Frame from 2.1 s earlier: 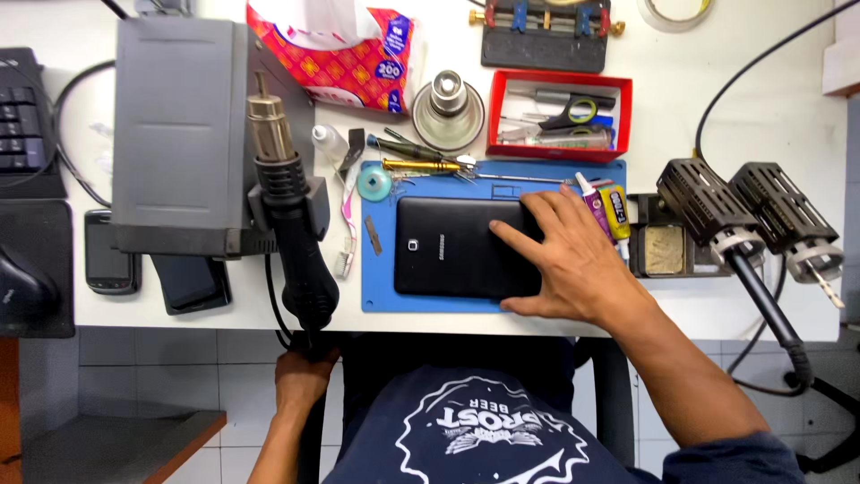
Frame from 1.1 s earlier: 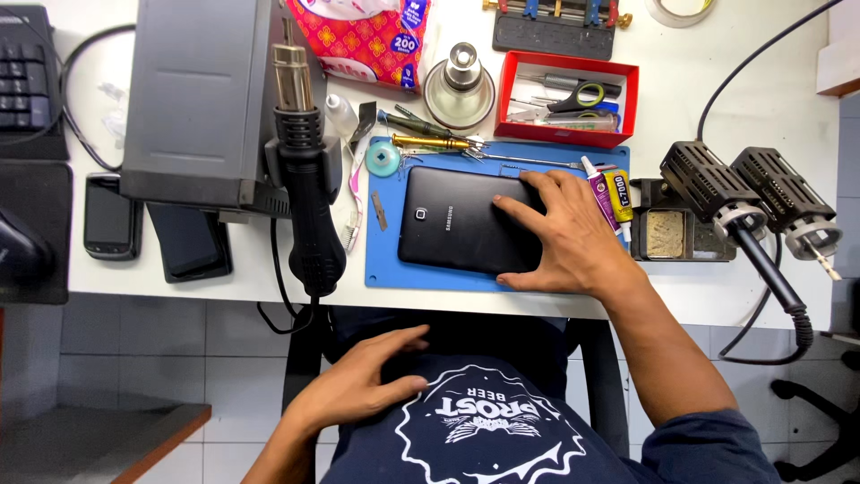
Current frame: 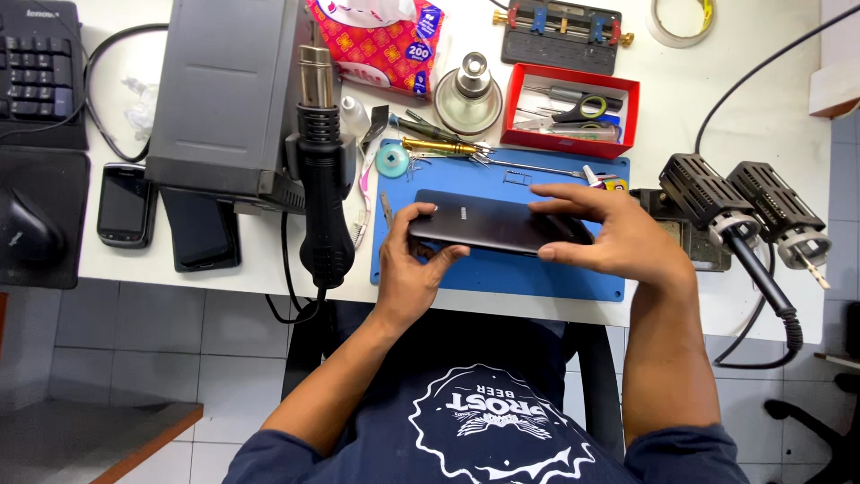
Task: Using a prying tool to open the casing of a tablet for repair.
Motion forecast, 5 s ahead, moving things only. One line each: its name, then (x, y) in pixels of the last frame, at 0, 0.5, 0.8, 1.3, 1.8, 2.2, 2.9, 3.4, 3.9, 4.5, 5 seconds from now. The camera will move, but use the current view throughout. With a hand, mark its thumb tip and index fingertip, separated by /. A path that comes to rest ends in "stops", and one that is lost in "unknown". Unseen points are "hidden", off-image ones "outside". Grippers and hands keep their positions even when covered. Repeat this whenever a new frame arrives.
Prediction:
black Samsung tablet: (497, 226) (504, 224) (498, 210) (501, 206) (500, 205) (502, 217) (499, 214) (496, 215) (497, 211) (499, 209) (530, 188)
left hand: (466, 249)/(429, 208) (466, 240)/(432, 207) (462, 222)/(419, 190) (468, 215)/(419, 176) (466, 219)/(421, 182) (463, 233)/(418, 193) (469, 229)/(382, 173) (470, 231)/(383, 173) (453, 225)/(388, 170) (451, 225)/(395, 169) (456, 214)/(420, 161)
right hand: (542, 266)/(528, 197) (563, 253)/(546, 222) (575, 214)/(545, 217) (615, 199)/(562, 212) (614, 204)/(562, 217) (528, 248)/(549, 220) (530, 237)/(541, 225) (529, 238)/(541, 227) (530, 234)/(540, 224) (529, 236)/(544, 224) (598, 187)/(620, 183)

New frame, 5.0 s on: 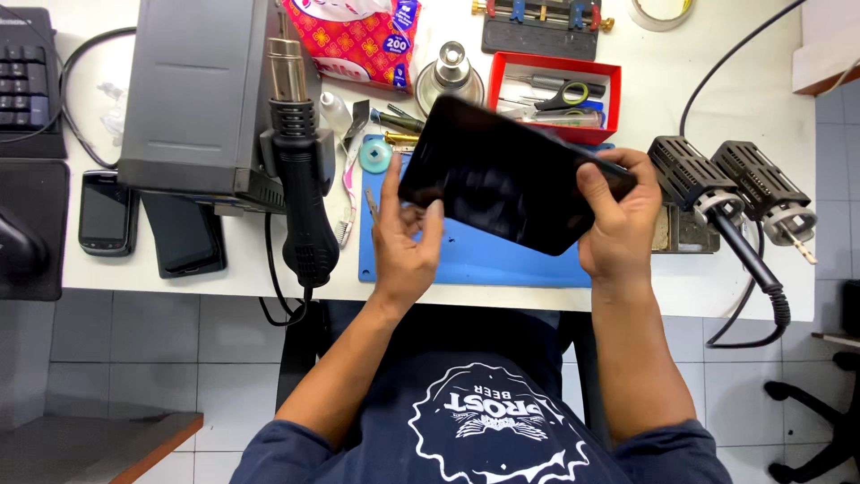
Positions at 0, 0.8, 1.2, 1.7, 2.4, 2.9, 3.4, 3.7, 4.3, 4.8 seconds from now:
black Samsung tablet: (511, 175) (493, 199) (519, 182) (474, 207) (466, 211) (465, 214) stops
left hand: (437, 204)/(397, 151) (443, 200)/(397, 143) (437, 205)/(421, 156) (428, 199)/(397, 144) (428, 207)/(406, 164) (426, 213)/(406, 165) (412, 223)/(405, 171) (418, 218)/(399, 163) (412, 215)/(403, 168) (412, 208)/(401, 166)
right hand: (579, 170)/(601, 165) (554, 206)/(536, 186) (607, 217)/(603, 176) (546, 253)/(540, 230) (518, 244)/(503, 228) (515, 248)/(501, 235) (513, 255)/(499, 241) (513, 248)/(502, 235) (507, 253)/(495, 238) (506, 251)/(494, 237)

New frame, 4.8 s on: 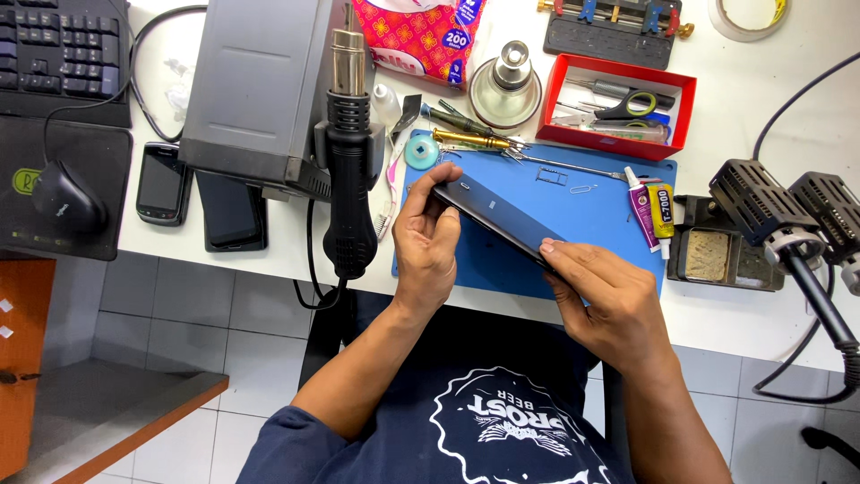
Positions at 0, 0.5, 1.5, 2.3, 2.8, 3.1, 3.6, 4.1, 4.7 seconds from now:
black Samsung tablet: (503, 222) (509, 217) (521, 240) (507, 252) (514, 239) (514, 236) (516, 235) (519, 232) (523, 235)
thin plastic prying card: hidden hidden hidden hidden hidden hidden (474, 149) (493, 150) (538, 161)
dark metal tweezers: hidden hidden hidden hidden hidden (464, 114) (474, 128) (487, 135) (490, 142)
left hand: (455, 211)/(449, 167) (461, 197)/(454, 167) (442, 214)/(444, 208) (425, 247)/(426, 246) (428, 228)/(429, 230) (429, 223)/(431, 223) (432, 220)/(433, 218) (436, 217)/(436, 215) (437, 214)/(437, 211)
right hand: (548, 267)/(538, 251) (555, 262)/(546, 244) (559, 267)/(555, 239) (515, 167)/(518, 136) (526, 157)/(512, 143) (526, 159)/(514, 143) (523, 154)/(517, 146) (530, 162)/(525, 157) (570, 158)/(563, 151)

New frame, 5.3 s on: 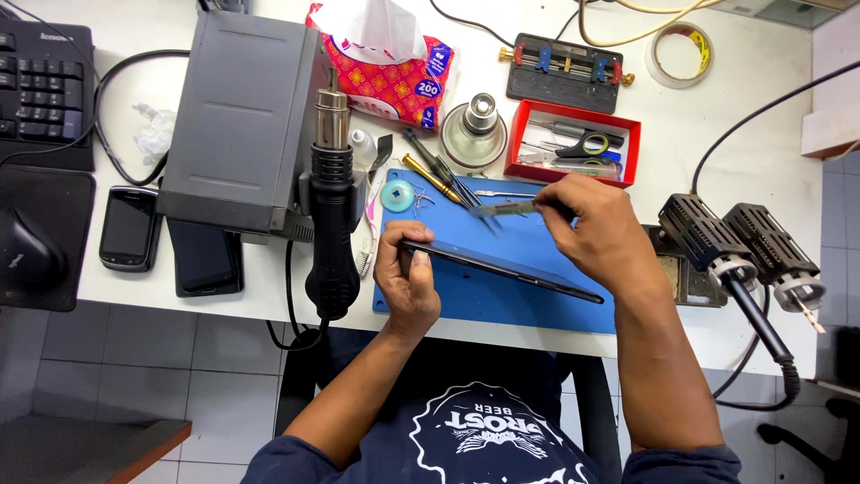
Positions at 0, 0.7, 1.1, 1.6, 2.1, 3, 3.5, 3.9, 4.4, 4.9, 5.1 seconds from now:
thin plastic prying card: (511, 208) (622, 205) (505, 305) (484, 308) (481, 312) (478, 324) (505, 333) (520, 337) (513, 325) (552, 320) (570, 334)
left hand: (421, 250)/(421, 247) (424, 246)/(429, 236) (426, 240)/(426, 235) (427, 244)/(429, 238) (428, 247)/(428, 241) (429, 246)/(427, 242) (434, 252)/(430, 247) (435, 251)/(431, 250) stops
right hand: (544, 209)/(535, 203) (582, 247)/(581, 234) (464, 276)/(466, 277) (451, 270)/(446, 276) (451, 270)/(450, 278) (465, 282)/(459, 277) (492, 286)/(482, 284) (502, 292)/(497, 290) (510, 286)/(501, 282) (536, 287)/(522, 281) (555, 303)/(543, 289)

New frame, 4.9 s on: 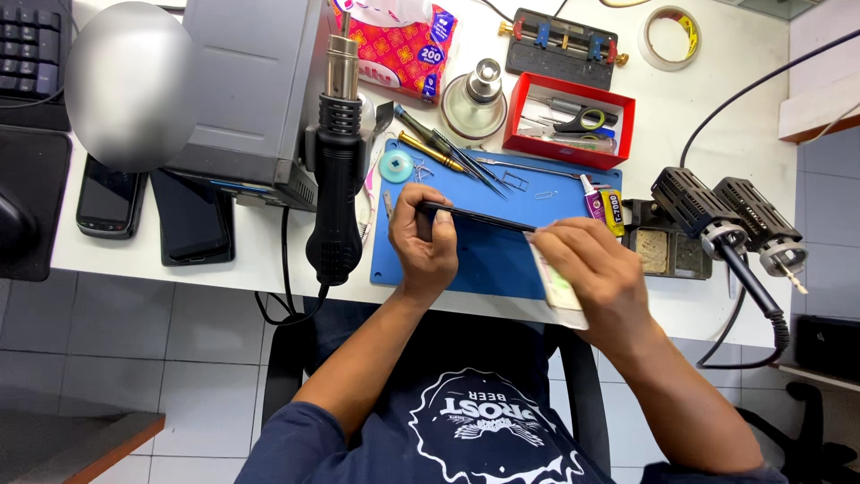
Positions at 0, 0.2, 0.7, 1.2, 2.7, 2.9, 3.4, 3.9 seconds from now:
thin plastic prying card: (556, 281) (574, 293) (580, 289) (598, 294) (626, 284) (617, 291) (578, 289) (595, 300)
right hand: (541, 250)/(528, 243) (560, 264)/(548, 250) (562, 264)/(550, 252) (596, 259)/(579, 250) (623, 265)/(593, 250) (615, 273)/(595, 260) (609, 261)/(583, 252) (591, 258)/(587, 254)

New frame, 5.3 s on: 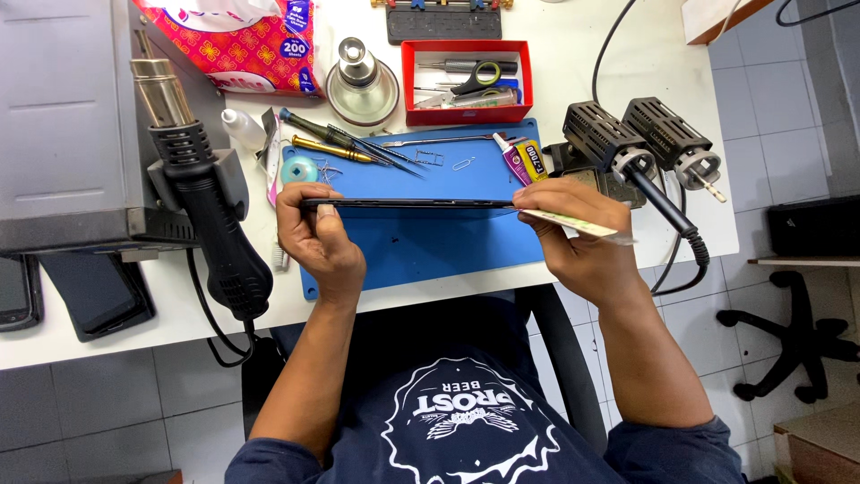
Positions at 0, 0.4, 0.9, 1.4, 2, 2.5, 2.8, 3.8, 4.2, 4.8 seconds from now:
thin plastic prying card: (575, 226) (531, 243) (554, 219) (515, 250) (574, 213) (544, 252) (545, 249) (575, 218) (561, 244) (572, 236)
right hand: (517, 204)/(515, 208) (526, 226)/(501, 211) (521, 205)/(507, 207) (527, 217)/(497, 220) (516, 207)/(512, 210) (531, 217)/(509, 218) (529, 222)/(510, 215) (529, 195)/(520, 205) (527, 200)/(522, 202) (542, 196)/(535, 198)

